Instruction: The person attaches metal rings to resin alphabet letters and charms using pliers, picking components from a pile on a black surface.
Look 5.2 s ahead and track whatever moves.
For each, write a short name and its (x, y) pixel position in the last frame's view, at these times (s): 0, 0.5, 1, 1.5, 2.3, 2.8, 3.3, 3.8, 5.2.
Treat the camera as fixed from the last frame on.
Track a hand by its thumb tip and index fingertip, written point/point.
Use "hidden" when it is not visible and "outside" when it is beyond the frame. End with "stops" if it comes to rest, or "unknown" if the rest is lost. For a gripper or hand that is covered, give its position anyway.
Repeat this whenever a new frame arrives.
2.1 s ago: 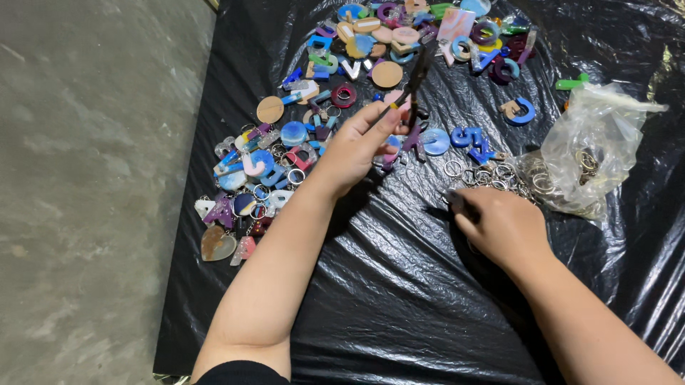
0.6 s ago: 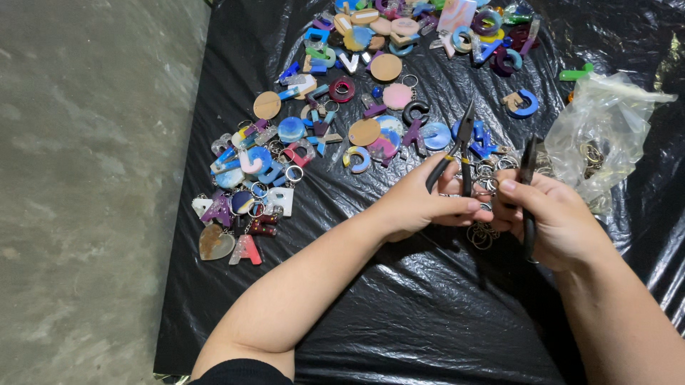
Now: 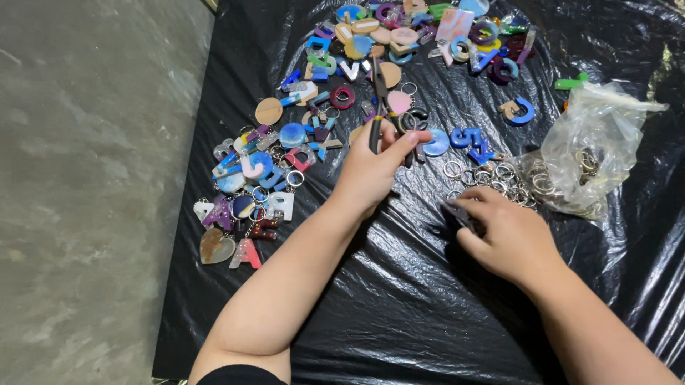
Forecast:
black needle-nose pliers with yellow bands: (383, 111) (403, 122) (440, 150) (446, 154) (411, 140) (381, 118) (352, 111) (354, 131) (366, 152)
dark steel pliers with black handles: (467, 219) (509, 192) (500, 198) (504, 194) (480, 174) (449, 146) (470, 184) (474, 192) (478, 213)
tiny metal jump ring: hidden hidden hidden hidden hidden (418, 148) (416, 139) (419, 151) (431, 157)
left hand: (424, 130)/(400, 136) (441, 151)/(414, 162) (467, 187)/(434, 188) (475, 202)/(431, 193) (435, 186)/(447, 171) (409, 158)/(416, 148) (406, 146)/(409, 140) (405, 157)/(406, 149) (414, 162)/(414, 140)
right hand: (464, 232)/(455, 211) (492, 198)/(480, 188) (472, 201)/(472, 193) (481, 202)/(485, 193) (460, 191)/(467, 191) (426, 157)/(422, 143) (461, 199)/(431, 191) (460, 201)/(434, 193) (460, 233)/(452, 251)

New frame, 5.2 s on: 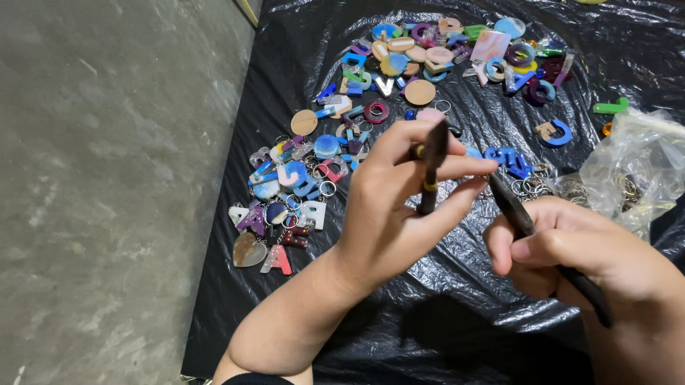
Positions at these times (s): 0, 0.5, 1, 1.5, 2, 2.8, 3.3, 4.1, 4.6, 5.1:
black needle-nose pliers with yellow bands: (431, 169) (412, 145) (417, 145) (418, 149) (426, 149) (393, 120) (407, 134) (408, 137) (446, 155) (495, 180)
dark steel pliers with black handles: (530, 233) (552, 228) (537, 224) (531, 222) (533, 223) (520, 169) (515, 206) (520, 208) (561, 188) (602, 188)
tiny metal jump ring: (489, 176) (484, 185) (488, 190) (481, 185) (483, 185) (454, 147) (470, 164) (468, 162) (510, 135) (560, 124)
left hand: (478, 181)/(484, 161) (477, 191)/(475, 179) (479, 197)/(483, 183) (473, 190)/(476, 177) (474, 186)/(477, 177) (445, 150)/(446, 146) (455, 163)/(459, 168) (459, 165)/(459, 164) (481, 200)/(468, 196) (494, 239)/(508, 238)
right hand: (511, 252)/(500, 270) (525, 232)/(499, 235) (522, 228)/(510, 220) (517, 223)/(512, 216) (520, 230)/(505, 223) (505, 200)/(477, 154) (508, 224)/(502, 201) (507, 201)/(509, 193) (545, 190)/(543, 180) (576, 175)/(582, 206)

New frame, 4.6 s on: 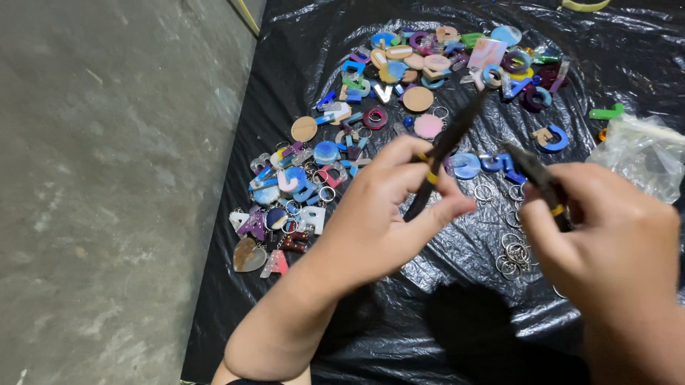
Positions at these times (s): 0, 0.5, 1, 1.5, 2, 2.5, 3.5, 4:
black needle-nose pliers with yellow bands: (437, 163) (485, 187) (485, 186) (486, 184) (483, 188) (494, 194) (509, 192) (506, 195)
dark steel pliers with black handles: (552, 195) (592, 194) (593, 192) (594, 191) (597, 195) (592, 204) (597, 206) (607, 211)
tiny metal jump ring: (502, 142) (548, 132) (550, 131) (551, 130) (552, 133) (553, 141) (557, 140) (563, 142)
left hand: (470, 207)/(459, 203) (483, 245)/(499, 244) (487, 248)/(496, 239) (487, 228)/(493, 239) (479, 229)/(489, 249) (489, 271)/(530, 224) (513, 244)/(532, 244) (504, 239)/(506, 263)
right hand: (536, 197)/(535, 186) (566, 182)/(573, 212) (576, 182)/(574, 197) (578, 182)/(576, 199) (575, 189)/(567, 202) (564, 195)/(553, 203) (580, 200)/(566, 205) (574, 207)/(560, 202)

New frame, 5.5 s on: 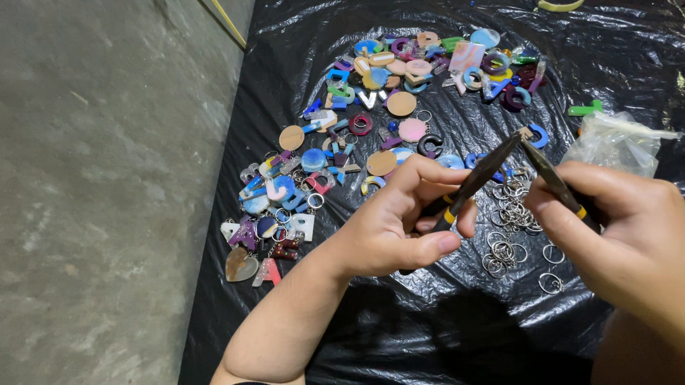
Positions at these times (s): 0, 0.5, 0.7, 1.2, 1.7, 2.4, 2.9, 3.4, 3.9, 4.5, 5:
dark steel pliers with black handles: (573, 201) (576, 206) (579, 207) (580, 207) (584, 213) (592, 209) (585, 195) (585, 204) (590, 200) (587, 190) (581, 199)
tiny metal jump ring: (521, 138) (522, 144) (523, 144) (525, 145) (526, 155) (531, 155) (526, 142) (527, 145) (525, 151) stops
right hand: (535, 195)/(534, 211) (529, 211)/(534, 222) (532, 213)/(537, 218) (534, 208)/(538, 217) (545, 213)/(535, 214) (549, 201)/(551, 210) (548, 180)/(551, 201) (543, 206)/(547, 223) (546, 196)/(548, 195) (552, 178)/(553, 181) (535, 191)/(555, 215)

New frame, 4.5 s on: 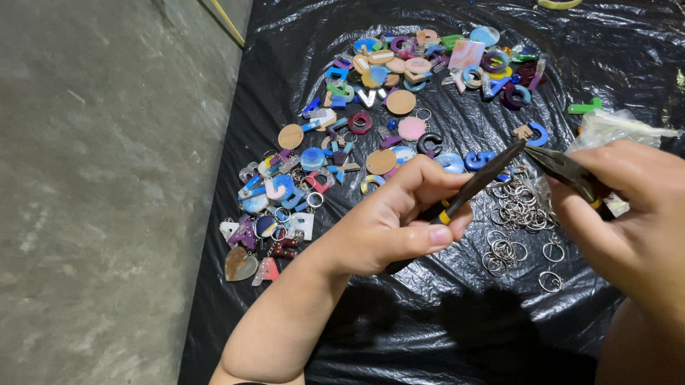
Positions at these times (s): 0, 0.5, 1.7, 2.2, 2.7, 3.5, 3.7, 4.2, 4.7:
black needle-nose pliers with yellow bands: (458, 200) (457, 199) (467, 200) (470, 202) (471, 202) (477, 203) (477, 204) (475, 202) (455, 200)
dark steel pliers with black handles: (588, 188) (581, 198) (565, 220) (564, 215) (567, 210) (572, 215) (565, 214) (568, 209) (583, 207)
tiny metal jump ring: (524, 145) (522, 146) (522, 161) (521, 152) (524, 147) (526, 152) (524, 148) (521, 141) (519, 126)
left hand: (446, 235)/(469, 188) (446, 237)/(464, 187) (463, 251)/(460, 189) (464, 252)/(463, 192) (463, 247)/(470, 192) (474, 256)/(469, 191) (477, 259)/(469, 189) (477, 258)/(471, 184) (446, 239)/(464, 179)
right hand: (552, 177)/(553, 180) (535, 189)/(555, 214) (524, 219)/(522, 227) (524, 202)/(546, 242) (532, 199)/(536, 211) (535, 209)/(532, 213) (529, 211)/(522, 213) (532, 201)/(531, 214) (545, 194)/(543, 208)

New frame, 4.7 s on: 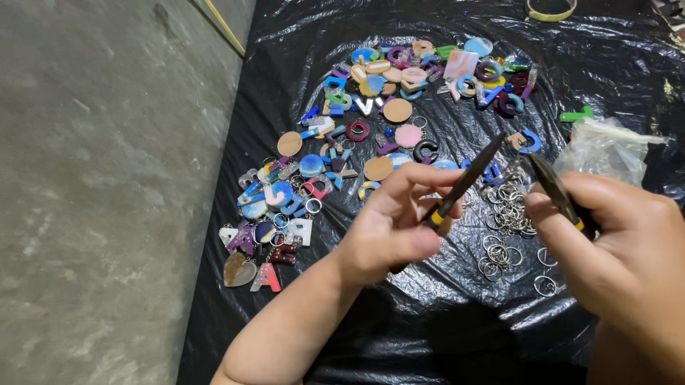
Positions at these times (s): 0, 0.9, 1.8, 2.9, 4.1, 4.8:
tiny metal jump ring: (507, 133) (512, 129) (508, 151) (511, 155) (512, 146) (510, 152)
left hand: (439, 241)/(457, 183) (432, 222)/(463, 180) (419, 236)/(452, 197) (420, 231)/(452, 198) (432, 222)/(451, 186) (432, 222)/(452, 187)
right hand: (535, 198)/(533, 212) (539, 197)/(542, 220) (527, 203)/(552, 236) (529, 203)/(549, 230) (545, 209)/(534, 206) (538, 205)/(532, 207)

